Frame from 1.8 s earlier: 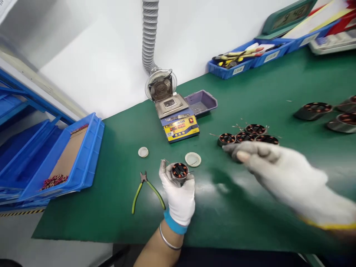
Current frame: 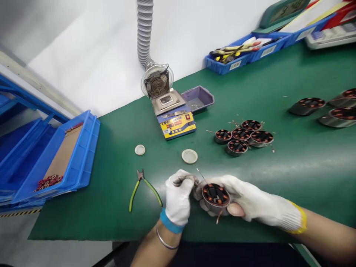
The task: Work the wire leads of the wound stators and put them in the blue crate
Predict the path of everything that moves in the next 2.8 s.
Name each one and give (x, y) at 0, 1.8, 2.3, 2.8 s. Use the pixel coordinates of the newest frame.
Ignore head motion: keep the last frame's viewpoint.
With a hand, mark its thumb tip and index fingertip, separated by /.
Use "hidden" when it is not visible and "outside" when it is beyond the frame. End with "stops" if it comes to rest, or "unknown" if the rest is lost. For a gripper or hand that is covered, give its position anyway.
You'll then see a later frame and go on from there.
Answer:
copper-wound stator: (215, 198) (203, 155) (201, 153) (199, 146)
left hand: (194, 174)/(195, 183) (161, 155)/(169, 162) stops
right hand: (225, 219)/(205, 196) (198, 153)/(203, 155) (194, 150)/(200, 153) (200, 155)/(193, 139)

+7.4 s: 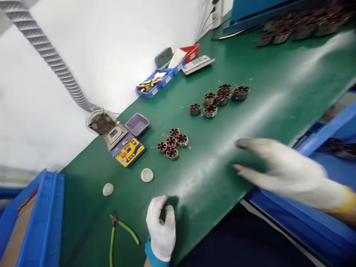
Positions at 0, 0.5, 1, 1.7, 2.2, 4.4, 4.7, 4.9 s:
copper-wound stator: (172, 153) (167, 196) (154, 203) (143, 216) (155, 208) (138, 208) (127, 207) (132, 205)
left hand: (165, 203)/(167, 199) (151, 193)/(165, 189) (145, 197)/(157, 194) (131, 197)/(139, 213) (140, 208)/(155, 197) (128, 213)/(129, 207) (119, 205)/(121, 205) (126, 203)/(123, 203)
right hand: (238, 162)/(235, 145) (179, 191)/(158, 181) (157, 198)/(155, 203) (144, 209)/(146, 214) (153, 183)/(159, 188) (139, 195)/(147, 195) (138, 192)/(143, 185) (136, 196)/(138, 193)

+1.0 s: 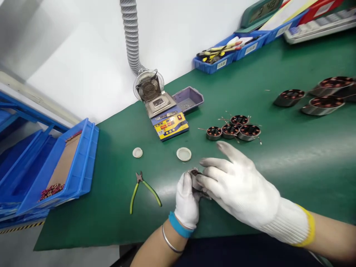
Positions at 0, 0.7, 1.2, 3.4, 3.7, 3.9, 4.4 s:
copper-wound stator: (196, 179) (185, 185) (201, 184) (180, 176) (165, 171) (169, 171) (190, 190)
left hand: (188, 170)/(198, 172) (169, 164)/(173, 181) (188, 177)/(199, 175) (173, 176)/(168, 172) (156, 167)/(157, 167) (161, 168)/(160, 166) (181, 168)/(187, 177)
right hand: (203, 176)/(197, 180) (195, 180)/(195, 185) (216, 159)/(217, 167) (187, 166)/(190, 169) (186, 163)/(186, 158) (181, 165)/(180, 164) (185, 176)/(185, 182)

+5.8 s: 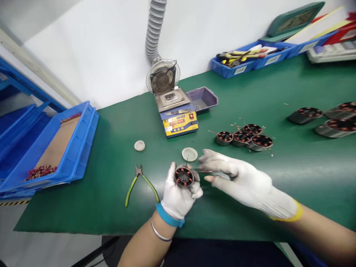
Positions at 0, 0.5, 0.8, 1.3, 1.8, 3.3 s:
copper-wound stator: (184, 177) (208, 189) (206, 201) (211, 194) (182, 169) (209, 144)
left hand: (175, 157)/(188, 170) (192, 172)/(194, 183) unknown
right hand: (205, 173)/(200, 169) (210, 170)/(208, 177) (215, 186)/(208, 195) (212, 177)/(207, 184) (197, 181)/(193, 162) (202, 146)/(200, 138)

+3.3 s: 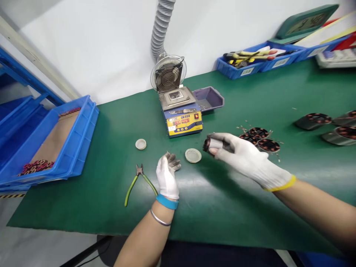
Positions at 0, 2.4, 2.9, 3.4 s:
copper-wound stator: (213, 145) outside outside outside
left hand: (165, 151)/(169, 154) (185, 161)/(179, 155) unknown
right hand: (206, 147)/(204, 139) outside outside unknown

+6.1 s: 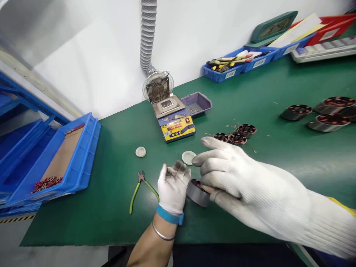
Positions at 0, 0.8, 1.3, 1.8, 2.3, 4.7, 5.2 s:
copper-wound stator: (199, 193) (202, 192) (202, 192) (198, 188) (194, 187) (211, 188) (213, 161)
left hand: (171, 162)/(181, 172) (189, 168)/(209, 186) (191, 169)/(198, 182) (190, 173)/(196, 179) (184, 167)/(199, 179) (192, 173)/(204, 176) (169, 160)/(172, 164)
right hand: (208, 181)/(204, 190) (207, 164)/(214, 171) unknown

